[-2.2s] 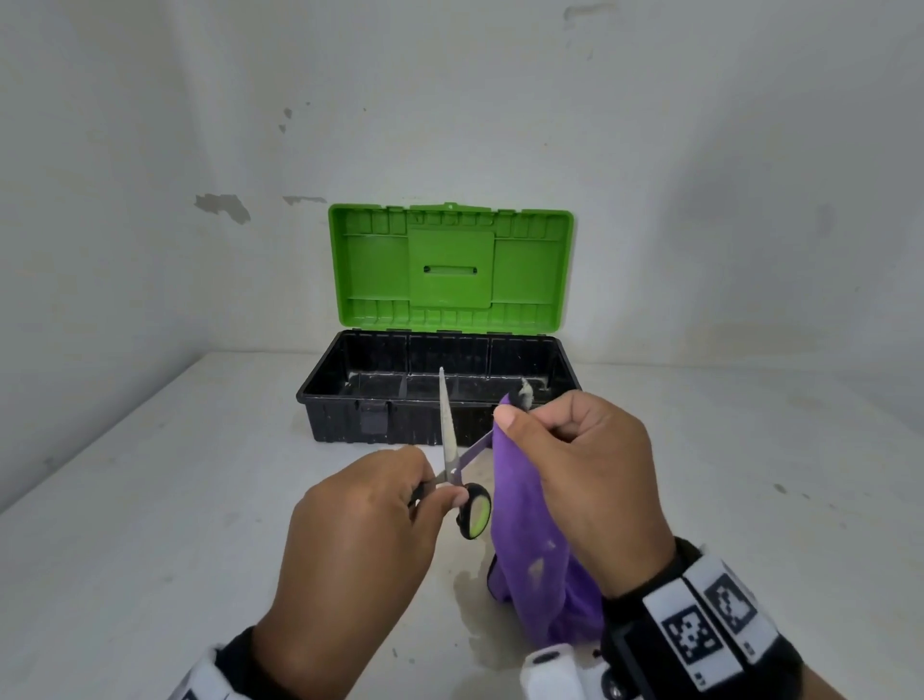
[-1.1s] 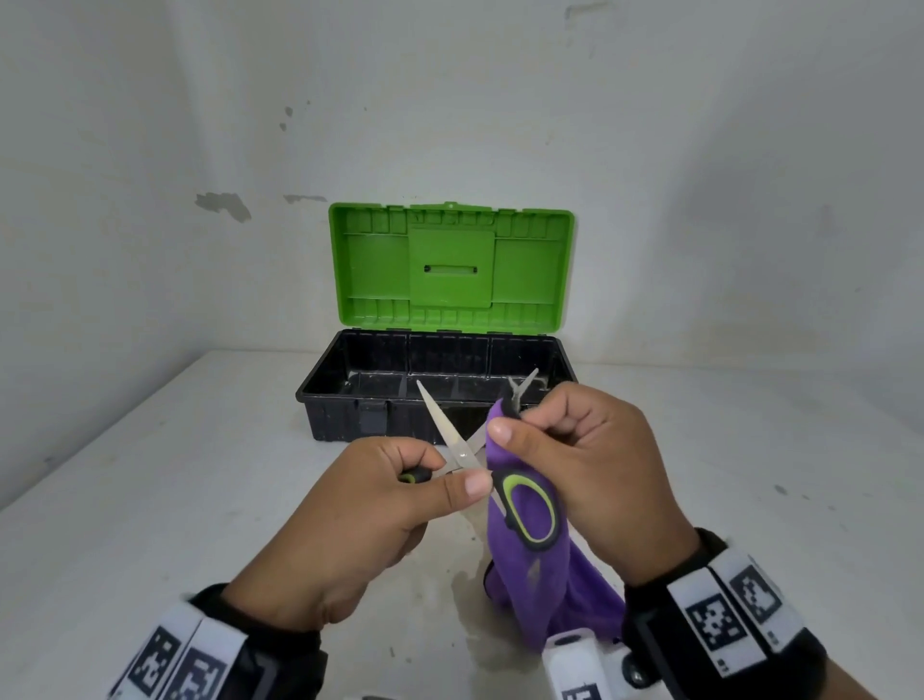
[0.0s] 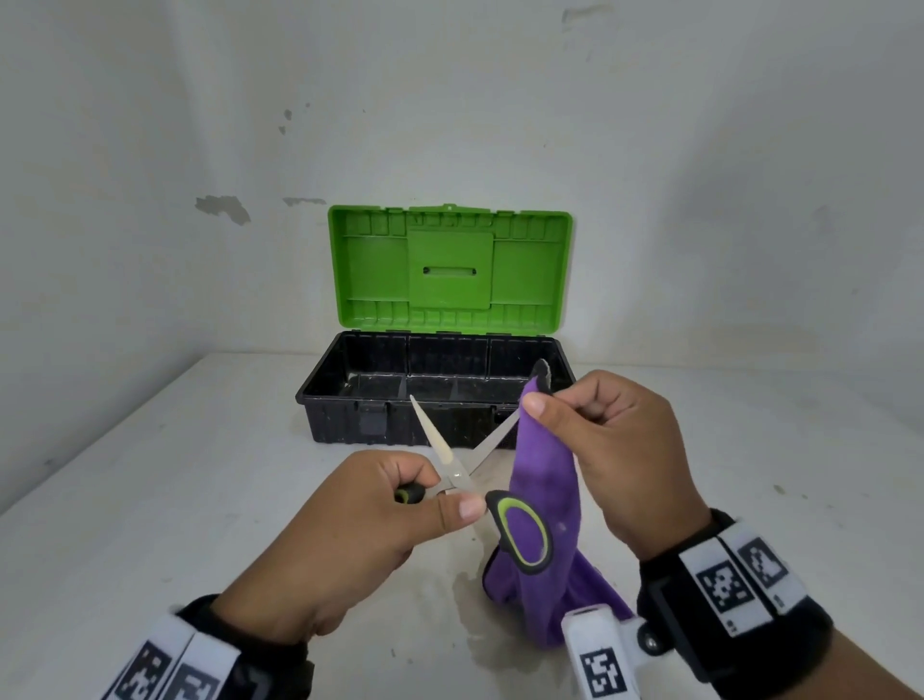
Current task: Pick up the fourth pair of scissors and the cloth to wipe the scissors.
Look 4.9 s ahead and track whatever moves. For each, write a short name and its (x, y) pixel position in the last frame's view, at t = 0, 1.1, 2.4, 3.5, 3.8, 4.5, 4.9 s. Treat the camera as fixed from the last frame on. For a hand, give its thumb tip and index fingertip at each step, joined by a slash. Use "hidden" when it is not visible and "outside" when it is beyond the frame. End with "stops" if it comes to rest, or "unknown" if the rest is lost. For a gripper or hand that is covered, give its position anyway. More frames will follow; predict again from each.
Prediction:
purple cloth: (549, 520) (570, 513) (532, 541) (526, 530) (548, 510) (504, 551) (519, 538)
left hand: (487, 505)/(432, 534) (432, 415)/(455, 452) (444, 415)/(450, 458) (436, 416)/(440, 459) (435, 423)/(424, 468) (433, 427)/(441, 455) (433, 437)/(440, 471)
right hand: (530, 397)/(549, 421) (570, 386)/(591, 399) (495, 421)/(513, 448) (498, 404)/(516, 437) (538, 381)/(552, 412) (463, 424)/(483, 453) (488, 411)/(503, 442)

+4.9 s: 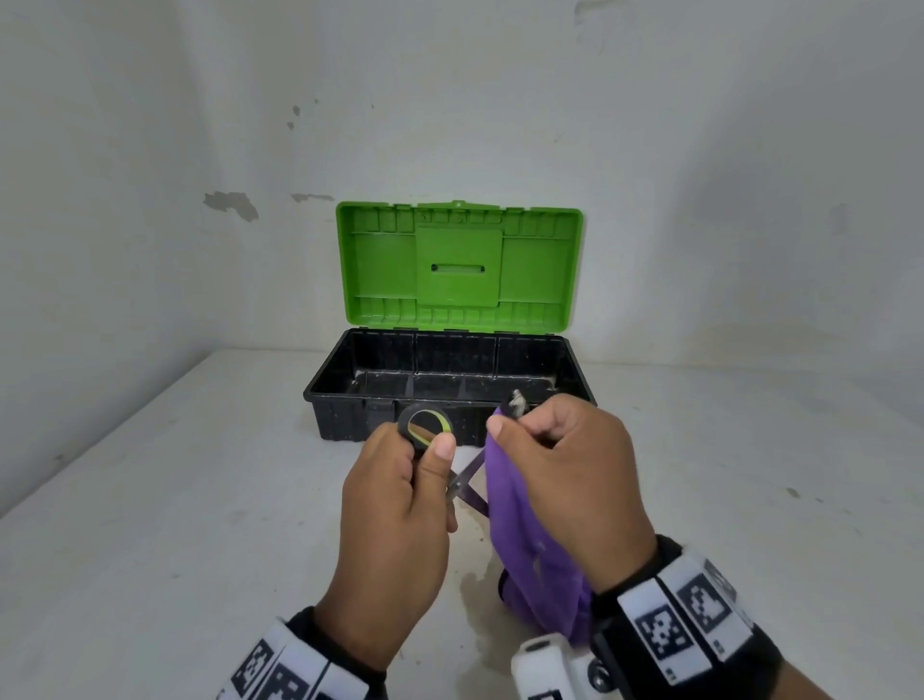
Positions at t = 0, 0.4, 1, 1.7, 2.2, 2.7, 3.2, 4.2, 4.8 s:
scissors with black and green handles: (456, 486) (460, 484) (452, 488) (472, 487) (472, 495) (468, 496) (453, 474) (460, 454) (475, 448)
purple cloth: (530, 541) (538, 530) (558, 513) (549, 560) (548, 551) (549, 521) (572, 532) (558, 577) (564, 547)
left hand: (443, 438)/(450, 473) (446, 432)/(451, 471) (435, 431)/(445, 466) (453, 422)/(468, 458) (458, 422)/(475, 461) (458, 430)/(475, 471) (446, 414)/(451, 446) (484, 450)/(451, 503) (529, 493)/(448, 489)
right hand: (498, 411)/(514, 443) (513, 401)/(528, 434) (558, 375)/(568, 410) (498, 447)/(527, 462) (506, 436)/(531, 455) (534, 399)/(554, 425) (576, 411)/(584, 432) (534, 504)/(543, 511) (518, 422)/(542, 436)

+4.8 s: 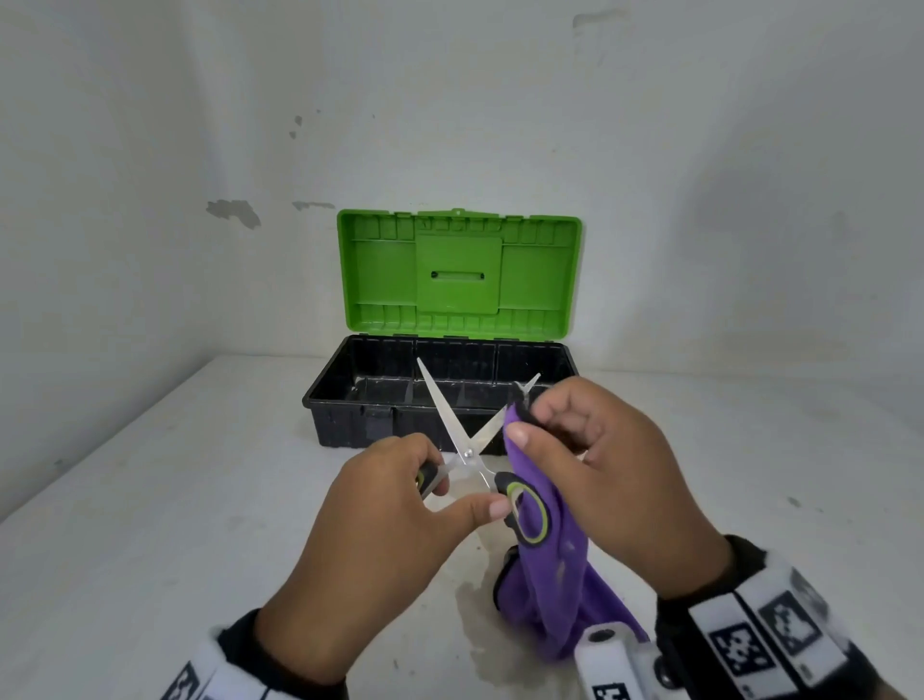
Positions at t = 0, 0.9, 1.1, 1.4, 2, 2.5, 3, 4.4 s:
scissors with black and green handles: (469, 456) (457, 460) (460, 459) (464, 459) (463, 455) (463, 467) (460, 472) (451, 478)
purple cloth: (557, 556) (534, 572) (532, 579) (526, 586) (525, 585) (531, 577) (534, 570) (515, 571)
left hand: (523, 502)/(442, 496) (505, 497)/(428, 500) (506, 501)/(434, 492) (513, 503)/(437, 498) (514, 504)/(425, 507) (516, 514)/(426, 514) (515, 524)/(422, 524) (491, 495)/(414, 508)
right hand: (513, 430)/(536, 445) (492, 423)/(512, 447) (484, 449)/(496, 452) (480, 451)/(495, 462) (490, 426)/(504, 447) (501, 419)/(515, 440) (511, 418)/(524, 443) (477, 435)/(494, 464)

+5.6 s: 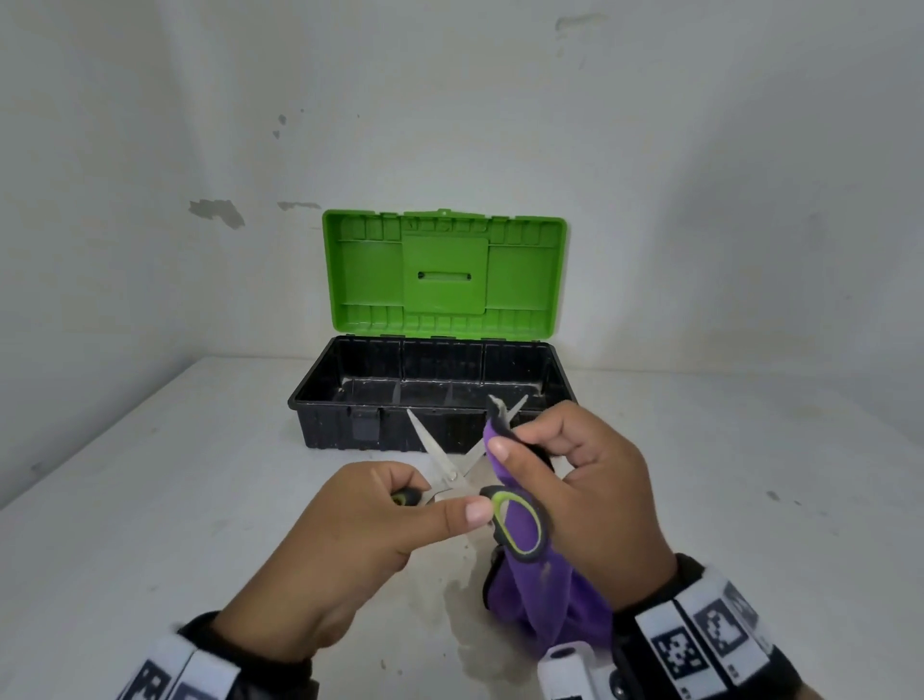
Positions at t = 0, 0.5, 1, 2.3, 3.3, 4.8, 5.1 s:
scissors with black and green handles: (455, 478) (452, 485) (449, 489) (426, 486) (448, 432) (429, 471) (438, 469)
purple cloth: (537, 574) (530, 580) (534, 554) (541, 545) (471, 572) (507, 574) (509, 570)
left hand: (500, 519)/(424, 524) (489, 514)/(411, 528) (484, 513)/(424, 529) (464, 511)/(379, 530) (376, 407)/(417, 427) (394, 390)/(402, 450) (403, 390)/(408, 448)
right hand: (496, 440)/(515, 457) (489, 437)/(514, 467) (518, 407)/(533, 437) (520, 428)/(538, 445) (442, 516)/(458, 520) (448, 438)/(464, 458) (461, 432)/(476, 457)

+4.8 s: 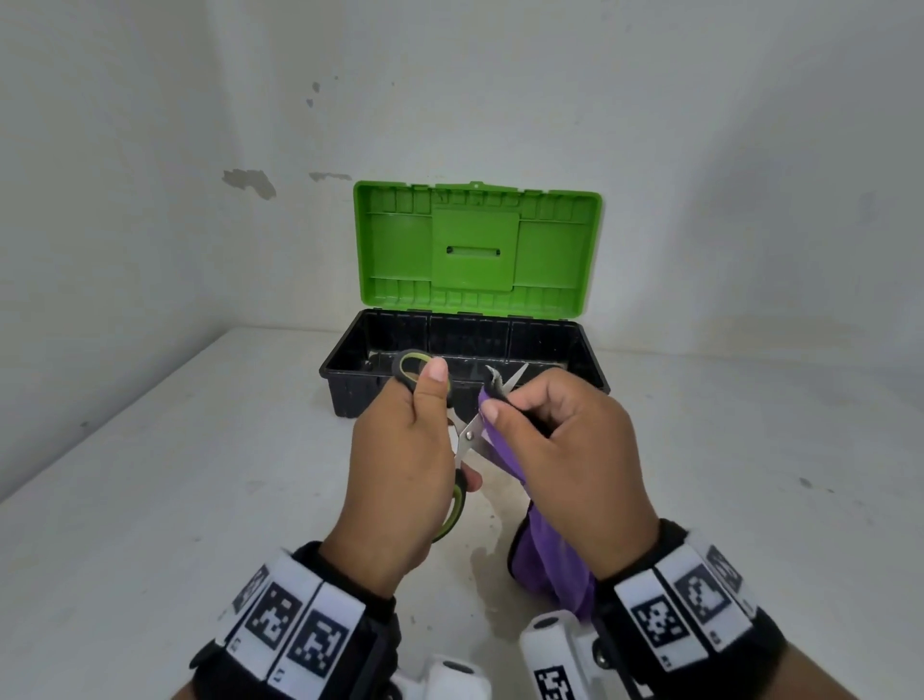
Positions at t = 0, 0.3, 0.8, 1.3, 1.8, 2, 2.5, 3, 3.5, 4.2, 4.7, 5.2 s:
purple cloth: (543, 537) (545, 534) (555, 517) (550, 526) (550, 513) (558, 493) (532, 518) (533, 519) (546, 500) (573, 487) (556, 518) (546, 534)
left hand: (436, 353)/(440, 414) (444, 354)/(445, 413) (456, 353)/(453, 412) (450, 356)/(452, 412) (448, 362)/(453, 418) (448, 365)/(455, 421) (469, 375)/(472, 406) (479, 398)/(474, 421) (486, 398)/(474, 425) (446, 384)/(454, 429) (426, 365)/(452, 414) (440, 382)/(451, 442)
right hand: (486, 404)/(502, 424) (499, 399)/(514, 424) (514, 380)/(529, 407) (506, 392)/(521, 419) (524, 379)/(539, 410) (536, 366)/(550, 395) (484, 397)/(505, 419) (492, 390)/(515, 419) (522, 377)/(541, 407) (572, 356)/(586, 385) (509, 416)/(526, 421) (497, 425)/(521, 442)

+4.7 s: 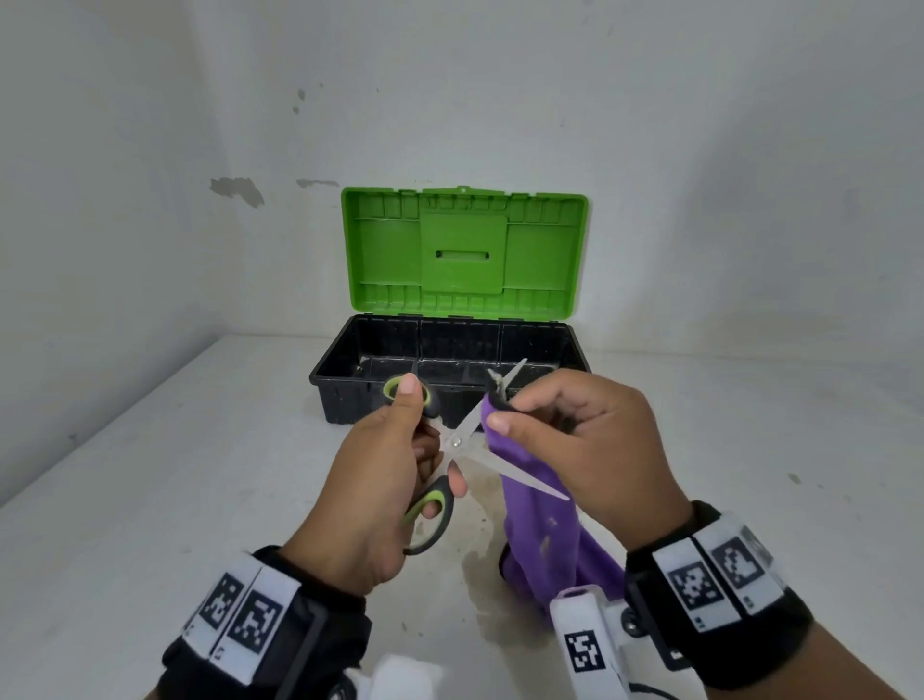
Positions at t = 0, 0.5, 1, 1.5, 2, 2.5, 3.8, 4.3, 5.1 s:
scissors with black and green handles: (456, 443) (457, 453) (452, 464) (448, 464) (447, 466) (455, 511) (470, 430) (462, 478) (468, 445)
purple cloth: (541, 520) (531, 537) (538, 510) (539, 504) (529, 519) (556, 490) (523, 545) (545, 541) (535, 529)
left hand: (410, 370)/(438, 419) (425, 387)/(437, 446) (428, 393)/(440, 451) (429, 392)/(438, 443) (433, 398)/(434, 458) (450, 430)/(443, 490) (492, 407)/(475, 448) (470, 407)/(450, 454) (428, 374)/(447, 423)
right hand: (494, 419)/(510, 424) (482, 428)/(506, 445) (510, 402)/(532, 425) (518, 394)/(538, 420) (500, 416)/(525, 443) (572, 358)/(586, 380) (470, 475)/(503, 487) (514, 468)/(547, 481) (525, 431)/(505, 446)

